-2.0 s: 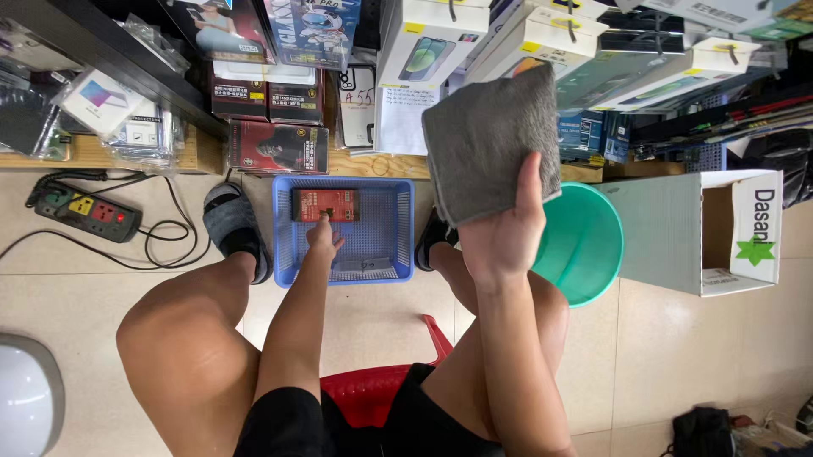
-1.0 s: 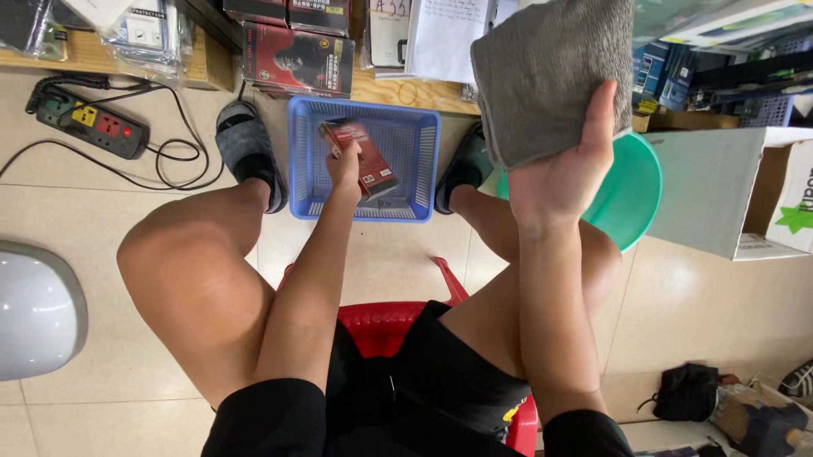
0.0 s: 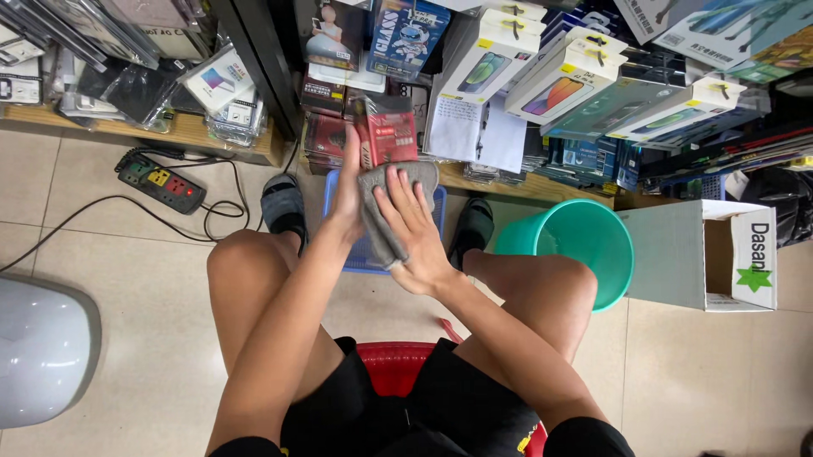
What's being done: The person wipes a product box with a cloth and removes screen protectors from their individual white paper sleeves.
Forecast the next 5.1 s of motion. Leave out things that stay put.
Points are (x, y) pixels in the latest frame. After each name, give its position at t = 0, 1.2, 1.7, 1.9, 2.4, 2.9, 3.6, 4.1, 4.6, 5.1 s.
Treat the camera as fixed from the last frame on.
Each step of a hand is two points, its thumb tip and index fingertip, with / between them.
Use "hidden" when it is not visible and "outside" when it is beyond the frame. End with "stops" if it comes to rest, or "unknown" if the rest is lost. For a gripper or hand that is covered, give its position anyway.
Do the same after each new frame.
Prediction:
red screen protector box: (387, 150) (363, 139) (442, 197) (439, 181) (394, 136) (384, 151) (427, 208) (382, 152) (418, 204) (379, 142)
grey cloth: (395, 209) (420, 187) (491, 136) (495, 149) (440, 179) (396, 192) (472, 138) (433, 195) (465, 153) (452, 174)
left hand: (352, 126)/(400, 131) (347, 110)/(315, 85) (433, 168)/(424, 129) (428, 150)/(414, 123) (371, 104)/(322, 99) (356, 89)/(386, 101) (416, 148)/(434, 144) (348, 103)/(333, 90) (414, 157)/(413, 135) (344, 113)/(312, 134)
right hand: (380, 258)/(375, 190) (408, 218)/(409, 157) (497, 146)/(477, 160) (533, 144)/(486, 127) (401, 183)/(422, 141) (390, 228)/(379, 176) (507, 136)/(476, 128) (436, 205)/(429, 189) (465, 160)/(442, 155) (471, 184)/(455, 171)

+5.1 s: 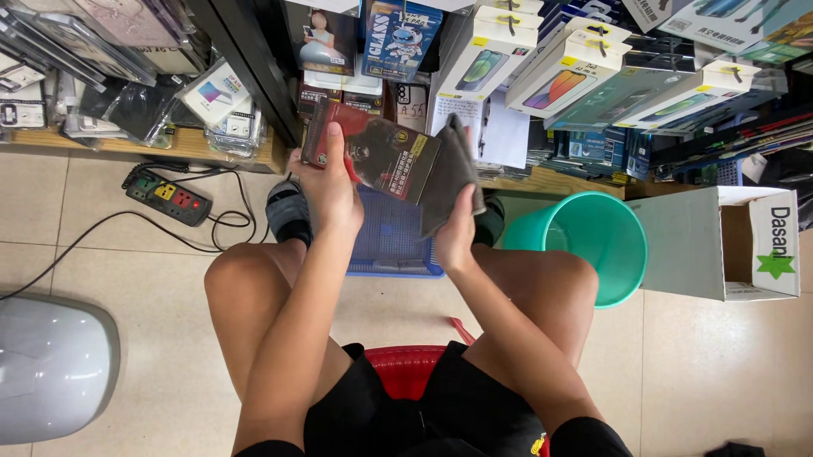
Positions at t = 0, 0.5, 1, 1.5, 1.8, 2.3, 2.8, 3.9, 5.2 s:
red screen protector box: (373, 151) (322, 136) (399, 172) (414, 179) (390, 174) (383, 172) (388, 180) (422, 178) (429, 182)
grey cloth: (451, 178) (386, 243) (451, 170) (448, 157) (483, 184) (579, 227) (570, 309) hidden hidden
left hand: (335, 125)/(306, 147) (285, 115)/(254, 131) (411, 177)/(410, 147) (419, 188)/(412, 167) (391, 155)/(377, 132) (382, 147)/(367, 133) (396, 156)/(378, 141) (430, 196)/(418, 153) (436, 207)/(425, 150)
right hand: (470, 188)/(454, 174) (390, 233)/(371, 221) (448, 222)/(428, 166) (452, 172)/(440, 136) (497, 136)/(498, 155) (600, 223)/(592, 235) (611, 276)/(606, 295) (431, 180)/(425, 164) (471, 173)/(444, 176)

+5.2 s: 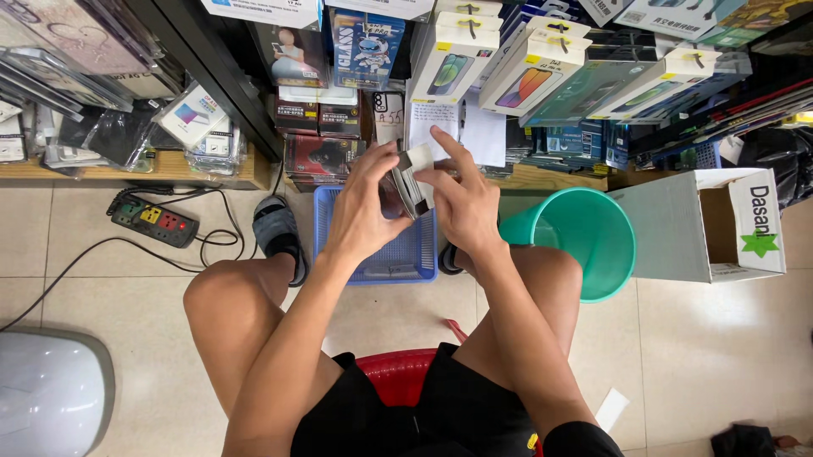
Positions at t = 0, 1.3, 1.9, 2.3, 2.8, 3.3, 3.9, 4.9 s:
red screen protector box: (406, 187) (396, 199) (367, 209) (417, 145) (395, 153) (400, 152) (380, 143) (323, 132)
stack of white paper sleeves: (406, 188) (399, 170) hidden hidden hidden hidden hidden (417, 181)
left hand: (416, 211)/(400, 156) (423, 209)/(384, 145) (409, 221)/(416, 154) (420, 186)/(352, 122) (414, 183)/(392, 174) (414, 185)/(398, 155) (403, 174)/(379, 139) (320, 144)/(323, 132)
right hand: (446, 175)/(420, 180) (453, 189)/(408, 176) (422, 176)/(409, 188) (465, 148)/(438, 162) (449, 155)/(416, 163) (444, 158)/(405, 154) (433, 165)/(418, 169) (415, 170)/(420, 168)

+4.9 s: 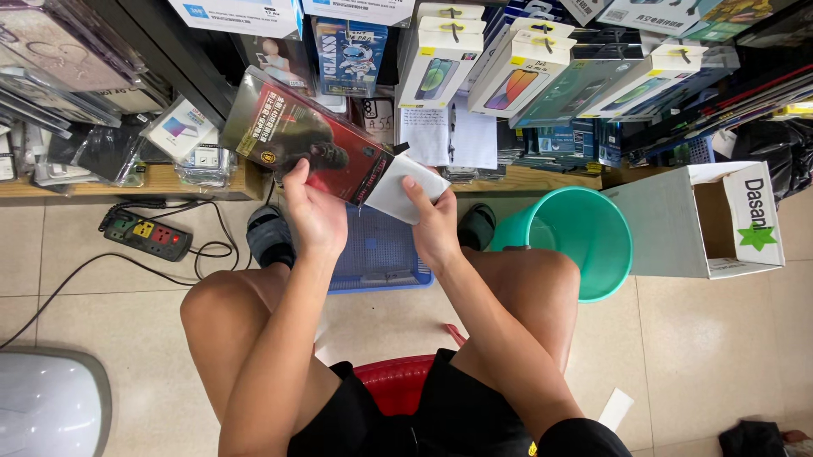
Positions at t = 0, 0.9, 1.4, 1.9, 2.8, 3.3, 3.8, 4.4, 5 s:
red screen protector box: (309, 142) (308, 154) (290, 148) (263, 137) (357, 242) (384, 242) stops
stack of white paper sleeves: (404, 188) (375, 211) (370, 208) (432, 131) (451, 124) (379, 159) (377, 167) (401, 172) (440, 186)
left hand: (304, 155)/(307, 142) (287, 133)/(302, 150) (268, 130)/(282, 142) (154, 123)/(224, 128) (345, 213)/(320, 254) (406, 205)/(387, 125) (428, 231)/(386, 143) (433, 250)/(387, 125) (436, 255)/(419, 160)
right hand: (401, 177)/(406, 175) (368, 209)/(365, 202) (369, 211)/(357, 196) (486, 170)/(497, 142) (494, 147)/(490, 157) (421, 178)/(411, 188) (433, 179)/(394, 180) (413, 178)/(395, 189) (420, 182)/(404, 181)

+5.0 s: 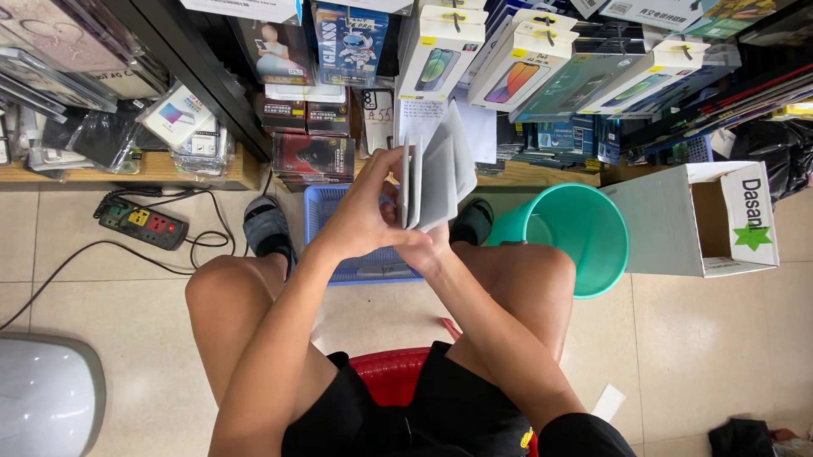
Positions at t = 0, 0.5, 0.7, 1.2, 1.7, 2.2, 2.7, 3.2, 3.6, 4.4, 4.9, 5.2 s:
stack of white paper sleeves: (434, 178) (350, 167) (390, 177) (382, 193) (381, 203) (317, 157) (312, 182) (213, 83) (270, 35) (332, 83) (333, 103) (369, 224)
single white paper sleeve: hidden hidden hidden hidden hidden hidden hidden hidden hidden hidden (405, 109) (415, 95)
left hand: (429, 246)/(414, 150) (414, 184)/(371, 127) (439, 229)/(389, 132) (418, 254)/(386, 140) (415, 232)/(414, 195) (342, 136)/(347, 130) (396, 184)/(341, 134) (343, 156)/(305, 112) (346, 144)/(312, 108) (354, 141)/(347, 134) (340, 131)/(351, 139) (373, 225)/(357, 219)
right hand: (415, 173)/(399, 173) (414, 170)/(396, 168) (422, 168)/(397, 170) (415, 151)/(418, 148) (398, 191)/(409, 150) (367, 195)/(370, 170) (429, 167)/(389, 164) (369, 179)/(361, 144) (337, 228)/(339, 143) (382, 165)/(384, 144) (432, 137)/(434, 139) (450, 126)/(449, 126)

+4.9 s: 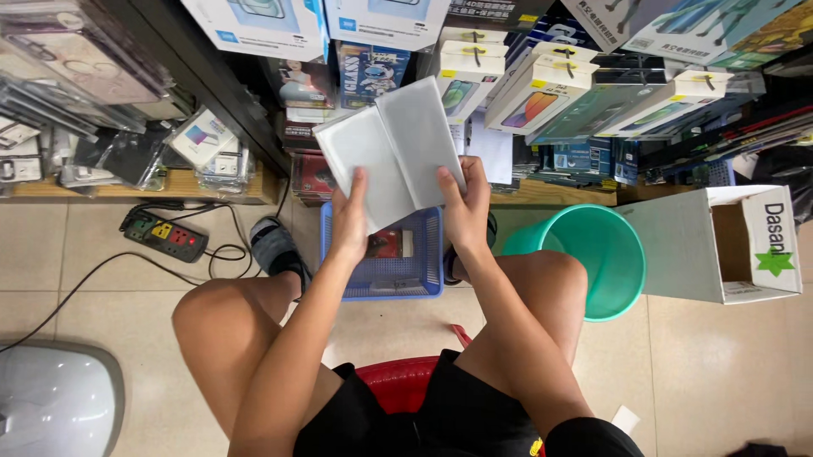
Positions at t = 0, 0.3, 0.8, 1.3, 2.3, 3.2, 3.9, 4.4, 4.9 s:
stack of white paper sleeves: (362, 171) (383, 249) (350, 262) (329, 256) stops
single white paper sleeve: (422, 142) (433, 132) (427, 141) (434, 136) (363, 188) (418, 257) (382, 166) (363, 190) (377, 198)
dark glass screen protector: hidden hidden hidden hidden (361, 126) (450, 184) (426, 171) (410, 179) (415, 186)
left hand: (359, 166)/(368, 172) (386, 245)/(370, 238) (347, 261)/(334, 261) (382, 219)/(389, 229) (358, 167)/(359, 173) (426, 237)/(430, 243) (379, 148)/(399, 161) (383, 169)/(380, 185) (404, 180)/(390, 190)
right hand: (448, 170)/(450, 171) (466, 162)/(466, 162) (462, 172)/(462, 171) (458, 171)/(458, 167) (365, 258)/(385, 193) (465, 229)/(449, 133) (452, 151)/(428, 149) (429, 157)/(418, 169) (425, 165)/(419, 180)

